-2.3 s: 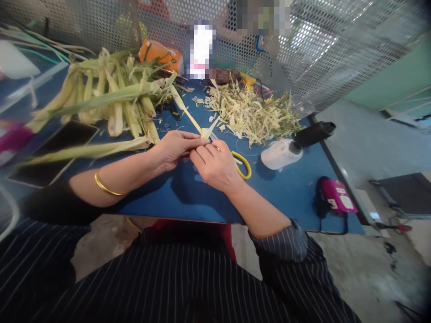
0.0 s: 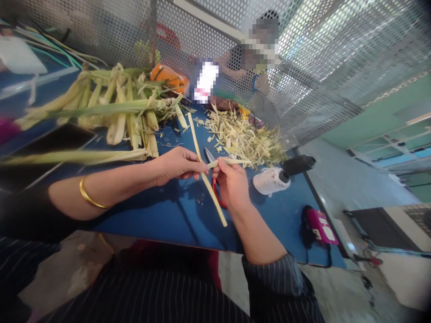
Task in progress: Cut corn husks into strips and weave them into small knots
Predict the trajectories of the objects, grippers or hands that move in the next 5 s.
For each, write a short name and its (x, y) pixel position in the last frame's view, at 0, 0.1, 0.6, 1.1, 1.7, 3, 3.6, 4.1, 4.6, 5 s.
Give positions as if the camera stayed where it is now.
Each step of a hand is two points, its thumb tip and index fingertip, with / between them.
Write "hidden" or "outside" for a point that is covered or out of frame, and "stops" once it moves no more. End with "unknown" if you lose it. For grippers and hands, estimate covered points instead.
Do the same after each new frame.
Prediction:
woven corn husk strip knot: (204, 168) (204, 168) (205, 183) (207, 189) (207, 159) (204, 160) (202, 157) (204, 160) (202, 162) (205, 171)
left hand: (212, 167)/(207, 174) (214, 168)/(206, 174) (216, 177)/(208, 193) (213, 189)/(199, 199) (209, 163)/(211, 163) (209, 163)/(206, 165) (203, 160)/(203, 161) (209, 160)/(205, 164) (210, 153)/(203, 169) (212, 171)/(207, 177)
right hand: (218, 157)/(217, 160) (220, 157)/(221, 160) (211, 161)/(206, 167) (206, 164)/(211, 170) (199, 180)/(190, 172) (208, 169)/(209, 178) (209, 170)/(209, 180) (207, 169)/(206, 174) (212, 161)/(207, 167) (214, 161)/(214, 164)

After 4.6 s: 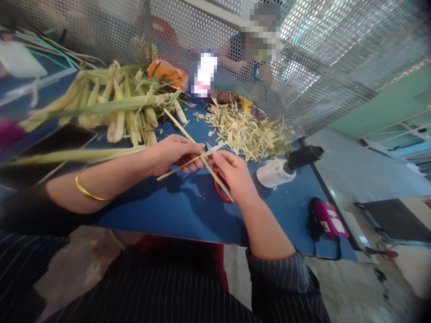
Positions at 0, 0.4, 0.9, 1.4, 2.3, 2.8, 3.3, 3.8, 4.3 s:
woven corn husk strip knot: (202, 155) (205, 164) (204, 150) (203, 152) (205, 185) (201, 157) (202, 151) (204, 155) (206, 154)
left hand: (210, 146)/(203, 162) (212, 164)/(207, 171) (209, 155)/(206, 152) (208, 157)/(204, 151) (210, 186)/(199, 193) (203, 158)/(204, 163) (207, 152)/(207, 153) (209, 159)/(206, 161) (212, 157)/(210, 158)
right hand: (212, 154)/(208, 161) (214, 155)/(215, 157) (217, 153)/(215, 161) (195, 169)/(202, 182) (207, 157)/(207, 161) (206, 165)/(204, 168) (202, 169)/(199, 163) (193, 172)/(188, 171) (213, 154)/(212, 158)

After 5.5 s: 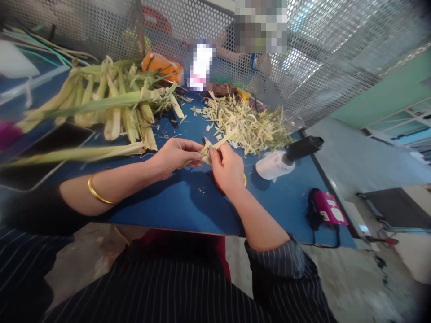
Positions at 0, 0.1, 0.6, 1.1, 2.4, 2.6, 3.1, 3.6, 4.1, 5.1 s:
woven corn husk strip knot: (207, 151) (207, 151) (198, 146) (200, 151) (204, 151) (205, 152) (208, 163) (211, 173) (211, 170) (208, 158)
left hand: (207, 157)/(208, 152) (209, 156)/(209, 154) (200, 150)/(194, 141) (205, 157)/(199, 148) (206, 158)/(200, 148) (206, 159)/(200, 151) (210, 165)/(207, 160) (211, 178)/(209, 181) unknown
right hand: (212, 149)/(213, 154) (211, 150)/(214, 157) (213, 154)/(209, 148) (219, 143)/(214, 147) (213, 154)/(215, 159) (211, 152)/(214, 159) (209, 151)/(208, 161) (217, 150)/(217, 158) (217, 143)/(218, 152) (218, 143)/(218, 150)

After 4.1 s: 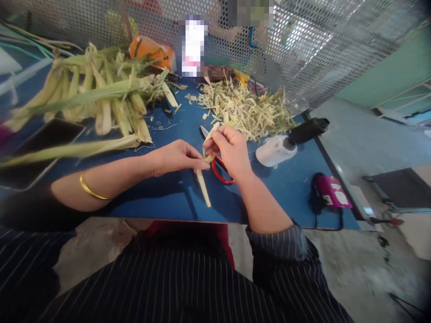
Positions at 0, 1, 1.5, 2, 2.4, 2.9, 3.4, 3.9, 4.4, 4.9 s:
woven corn husk strip knot: (207, 159) (203, 147) (193, 131) (193, 131) (193, 130) (193, 133) (192, 131) (198, 147) (201, 158) (203, 165)
right hand: (212, 130)/(213, 140) (214, 130)/(214, 138) (228, 126)/(227, 123) (193, 154)/(190, 154) (186, 167)/(180, 167) (200, 141)/(201, 150) (205, 134)/(203, 150) (205, 136)/(206, 142) (204, 136)/(204, 147) (201, 140)/(204, 146)

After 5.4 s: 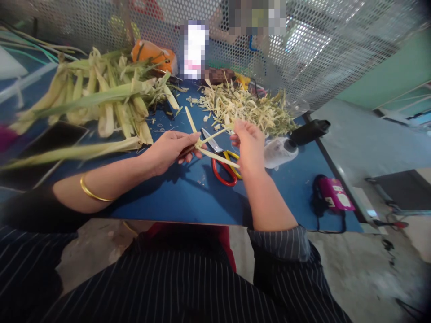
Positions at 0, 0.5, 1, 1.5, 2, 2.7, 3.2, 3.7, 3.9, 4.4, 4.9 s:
woven corn husk strip knot: (199, 145) (202, 150) (198, 132) (196, 134) (195, 132) (196, 136) (196, 141) (200, 153) (202, 158) (205, 164) (205, 163)
left hand: (205, 136)/(206, 150) (210, 153)/(202, 160) (204, 140)/(203, 140) (203, 140)/(201, 143) (202, 138)/(202, 135) (201, 137)/(199, 142) (201, 135)/(195, 147) (207, 152)/(202, 160) (208, 156)/(200, 165) (207, 168)/(202, 173) (210, 162)/(208, 171)
right hand: (235, 119)/(235, 129) (210, 135)/(211, 140) (221, 131)/(218, 140) (196, 149)/(198, 158) (194, 154)/(200, 162) (200, 145)/(201, 154) (212, 131)/(208, 140) (219, 129)/(223, 126) (203, 141)/(206, 149) (202, 143)/(207, 152) (202, 142)/(209, 152)

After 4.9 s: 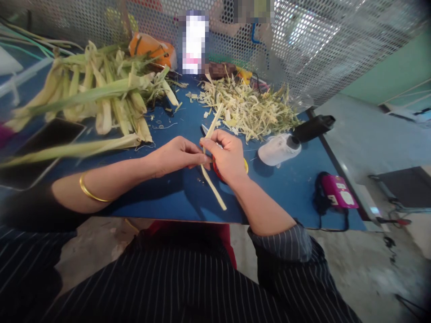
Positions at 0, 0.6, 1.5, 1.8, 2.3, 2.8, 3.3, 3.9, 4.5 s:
woven corn husk strip knot: (205, 161) (201, 146) (201, 147) (197, 136) (196, 135) (197, 135) (197, 137) (195, 133) (195, 134)
left hand: (210, 159)/(208, 168) (208, 141)/(207, 154) (208, 145)/(205, 154) (201, 129)/(203, 139) (197, 136)/(199, 135) (198, 135)/(204, 134) (201, 138)/(204, 138) (195, 129)/(203, 133) (197, 139)/(202, 135)
right hand: (202, 138)/(209, 149) (233, 115)/(225, 131) (214, 128)/(212, 136) (203, 139)/(198, 139) (200, 142)/(199, 150) (204, 140)/(196, 141) (205, 140)/(201, 149) (208, 134)/(204, 128) (209, 136)/(202, 134)

